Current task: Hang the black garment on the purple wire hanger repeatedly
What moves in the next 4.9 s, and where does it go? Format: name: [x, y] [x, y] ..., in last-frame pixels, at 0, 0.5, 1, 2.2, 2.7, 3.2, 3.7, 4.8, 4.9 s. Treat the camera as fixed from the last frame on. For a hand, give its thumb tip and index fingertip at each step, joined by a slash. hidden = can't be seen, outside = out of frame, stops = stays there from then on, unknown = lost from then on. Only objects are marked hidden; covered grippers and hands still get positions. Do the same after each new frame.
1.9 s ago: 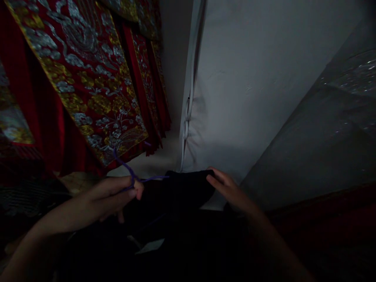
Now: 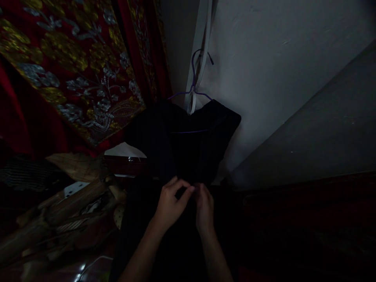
black garment: [182, 192] [185, 190] [188, 187] [190, 188] [176, 186] [182, 206] [205, 234] [190, 229] [190, 230]
left hand: [191, 187]/[192, 192] [186, 189]/[178, 173] [185, 193]/[186, 194] [198, 123]/[201, 121] [112, 120]/[119, 113] [156, 165]/[159, 163] [209, 183]/[210, 188] [183, 209]/[184, 202] [183, 213]/[184, 203]
right hand: [205, 182]/[199, 185] [195, 184]/[193, 201] [191, 187]/[185, 200] [206, 124]/[200, 134] [187, 170]/[183, 178] [202, 190]/[199, 200] [199, 201]/[202, 180] [211, 197]/[209, 196] [214, 195]/[210, 195]

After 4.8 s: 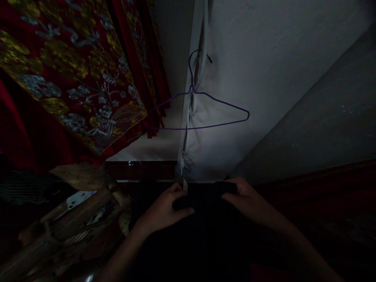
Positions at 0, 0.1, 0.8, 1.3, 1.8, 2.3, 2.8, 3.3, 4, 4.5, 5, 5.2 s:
black garment: [203, 231] [204, 233] [210, 211] [192, 200] [198, 196] [203, 183] [202, 186] [201, 186] [184, 216] [178, 221] [180, 190] [187, 176]
purple wire hanger: [191, 108] [191, 108] [191, 108] [191, 108] [198, 110] [190, 103] [187, 109] [191, 106] [150, 157] [155, 166] [191, 133] [212, 104]
left hand: [194, 212]/[193, 204] [194, 215]/[194, 205] [177, 188]/[176, 188] [146, 176]/[149, 175] [150, 125]/[158, 112] [145, 111]/[153, 105] [151, 116]/[150, 107] [138, 112]/[140, 126] [166, 138]/[163, 136] [190, 157]/[185, 148] [143, 164]/[153, 167] [148, 170]/[158, 167]
right hand: [222, 198]/[220, 196] [224, 195]/[220, 195] [257, 124]/[246, 118] [215, 119]/[220, 131] [225, 126]/[223, 136] [253, 113]/[249, 117] unknown

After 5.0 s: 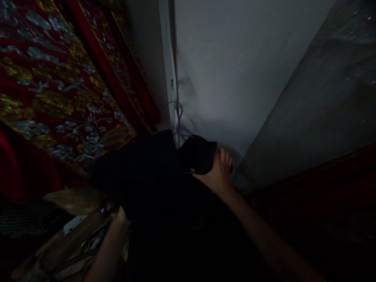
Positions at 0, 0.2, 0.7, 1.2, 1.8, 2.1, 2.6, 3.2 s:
black garment: [170, 204] [176, 189] [178, 192] [178, 202] [178, 201] [177, 203] [184, 205] [184, 210]
purple wire hanger: [179, 146] [194, 117] [177, 120] [183, 121] stops
left hand: [134, 181]/[145, 182] [139, 186]/[151, 182] [150, 194]/[148, 192] [165, 207]/[160, 202] [170, 219]/[168, 217] [163, 211]/[158, 206] [183, 230]/[179, 221] [173, 211]/[156, 195]
right hand: [191, 168]/[209, 145] [202, 148]/[223, 128] [202, 147]/[214, 118] [181, 175]/[172, 178] [180, 172]/[182, 189] [183, 183]/[187, 195] [202, 181]/[194, 193] [197, 190]/[196, 203]

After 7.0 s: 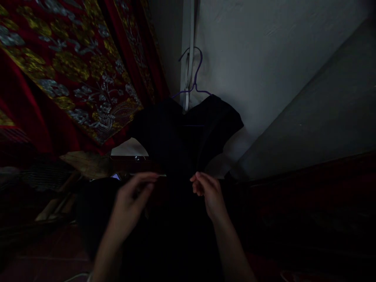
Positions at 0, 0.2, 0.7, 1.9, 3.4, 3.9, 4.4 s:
black garment: [179, 184] [191, 182] [194, 179] [182, 181] [191, 172] [207, 161] [185, 188]
right hand: [196, 172]/[191, 181] [194, 175]/[189, 186] [195, 128]/[191, 135] [200, 119]/[198, 129] [195, 166]/[191, 179] [196, 164]/[188, 176] [203, 161]/[197, 171]

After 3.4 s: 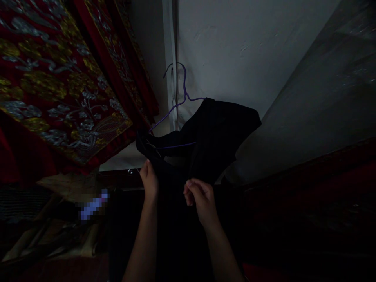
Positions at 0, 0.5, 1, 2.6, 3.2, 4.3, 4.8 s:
black garment: [185, 184] [200, 171] [180, 203] [173, 194] [184, 193] [186, 182] [198, 169]
purple wire hanger: [187, 116] [187, 116] [187, 116] [187, 116] [185, 117] [181, 116] [184, 93]
left hand: [150, 158]/[156, 164] [170, 169]/[170, 174] [174, 175]/[176, 175] [132, 154]/[138, 157] [144, 127]/[157, 121] [142, 121]/[145, 119] [156, 102]/[157, 104]
right hand: [187, 179]/[185, 193] [188, 177]/[182, 190] [196, 171]/[191, 183] [207, 148]/[199, 146] [220, 143]/[232, 119] [266, 121]/[237, 125] [281, 86]/[250, 86]

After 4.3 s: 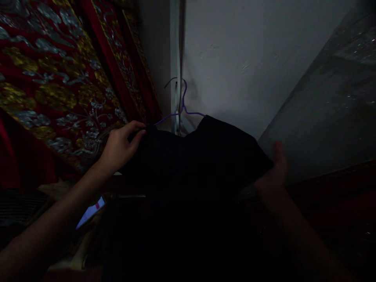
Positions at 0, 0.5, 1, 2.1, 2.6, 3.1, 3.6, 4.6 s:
black garment: [185, 196] [198, 183] [168, 224] [170, 200] [162, 205] [170, 205] [177, 199] [175, 197]
purple wire hanger: [183, 127] [189, 106] [156, 165] [173, 126] stops
left hand: [145, 131]/[147, 128] [160, 113]/[160, 115] [178, 134]/[177, 141] [132, 171]/[135, 165] [159, 210]/[159, 207] [152, 203]/[136, 192] [179, 204]/[182, 208] [173, 189]/[174, 190]
right hand: [268, 137]/[238, 139] [282, 107]/[251, 104] unknown

